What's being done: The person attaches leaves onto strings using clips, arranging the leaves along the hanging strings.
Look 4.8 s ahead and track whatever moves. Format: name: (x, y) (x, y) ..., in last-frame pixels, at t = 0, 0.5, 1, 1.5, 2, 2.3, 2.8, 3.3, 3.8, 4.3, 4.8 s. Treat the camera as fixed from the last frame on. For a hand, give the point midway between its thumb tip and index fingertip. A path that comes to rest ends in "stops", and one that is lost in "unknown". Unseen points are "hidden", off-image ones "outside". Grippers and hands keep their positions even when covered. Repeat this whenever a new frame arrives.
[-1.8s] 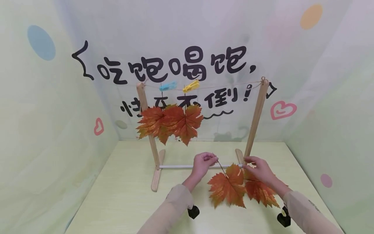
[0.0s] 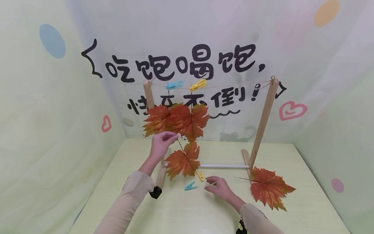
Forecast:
orange-red maple leaf: (183, 161) (180, 160) (180, 162) (181, 162) (186, 162) (190, 162) (201, 155) (212, 147) (215, 137) (221, 132) (221, 128)
blue clothespin: (191, 187) (191, 187) (191, 187) (201, 192) (206, 196) (206, 195) (207, 196) (212, 196) (219, 194) (223, 194) (225, 192)
left hand: (171, 135) (168, 136) (168, 137) (169, 137) (175, 136) (180, 136) (193, 128) (203, 119) (209, 107) (214, 96) (212, 92)
right hand: (199, 182) (191, 187) (189, 186) (198, 194) (205, 194) (203, 193) (204, 194) (209, 194) (216, 191) (220, 191) (222, 190)

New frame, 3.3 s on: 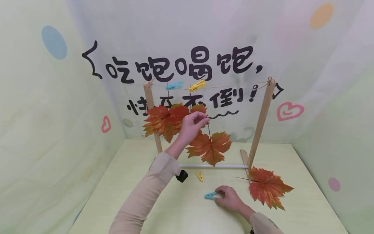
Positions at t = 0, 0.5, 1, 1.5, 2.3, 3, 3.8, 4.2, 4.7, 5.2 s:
orange-red maple leaf: (210, 146) (214, 137) (221, 131) (221, 127) (222, 128) (220, 124) stops
blue clothespin: (211, 196) (218, 193) (222, 193) (224, 191) (228, 174) (240, 137) (231, 100) (227, 88) (227, 85) (225, 83)
left hand: (202, 119) (208, 107) (212, 96) (211, 92) stops
right hand: (208, 194) (215, 190) (219, 190) (221, 189) (226, 172) (238, 136) (232, 99) (227, 87) (226, 83) (224, 81)

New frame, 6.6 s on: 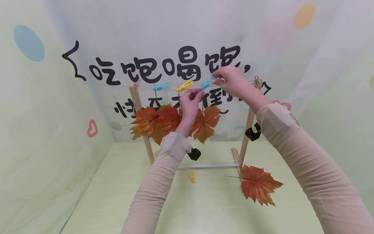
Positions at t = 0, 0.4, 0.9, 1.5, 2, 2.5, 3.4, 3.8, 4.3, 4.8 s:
left hand: (196, 90) (196, 91) (195, 93) (194, 97) (204, 104) (217, 123) (215, 150) (218, 162) (218, 168) (217, 178)
right hand: (206, 80) (206, 80) (207, 81) (214, 88) (223, 99) (236, 115) (241, 141) (242, 150) (244, 158) (247, 164)

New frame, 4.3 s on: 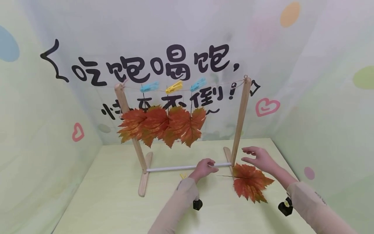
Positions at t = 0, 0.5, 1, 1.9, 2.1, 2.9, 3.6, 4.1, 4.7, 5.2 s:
orange-red maple leaf: (251, 181) (251, 181) (251, 182) (245, 180) (240, 180) (235, 181) (217, 175) (198, 168) (169, 170) (158, 175)
left hand: (210, 165) (210, 175) (215, 176) (211, 168) (208, 164) (208, 163) (199, 152) (183, 145) (157, 147) (146, 153)
right hand: (234, 154) (238, 160) (240, 162) (238, 163) (236, 163) (233, 164) (229, 164) (220, 168) (205, 175) (187, 176)

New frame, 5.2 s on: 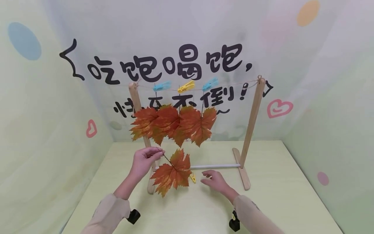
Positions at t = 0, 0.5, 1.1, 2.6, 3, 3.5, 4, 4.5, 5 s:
orange-red maple leaf: (173, 173) (168, 176) (165, 180) (172, 183) (179, 177) (196, 171) (210, 162) (217, 149) (226, 141)
yellow clothespin: (193, 177) (193, 177) (193, 180) (203, 181) (212, 170) (224, 159) (232, 151) (245, 138) (254, 125)
left hand: (157, 152) (153, 155) (148, 158) (157, 158) (169, 154) (186, 147) (203, 135) (210, 122) (217, 109)
right hand: (196, 176) (189, 177) (187, 180) (194, 181) (202, 169) (215, 159) (224, 150) (237, 138) (246, 125)

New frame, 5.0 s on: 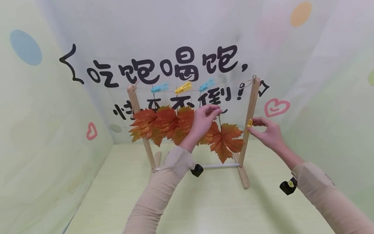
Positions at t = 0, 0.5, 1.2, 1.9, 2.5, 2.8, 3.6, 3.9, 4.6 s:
orange-red maple leaf: (223, 140) (228, 132) (232, 124) (231, 120) (229, 119) (227, 119) (227, 119) (226, 117) (223, 119)
yellow clothespin: (250, 124) (256, 113) (254, 94) (240, 78) (234, 78) (232, 80) stops
left hand: (214, 109) (216, 101) (223, 92) (223, 89) (221, 89) stops
right hand: (242, 124) (249, 114) (247, 95) (236, 76) (232, 75) stops

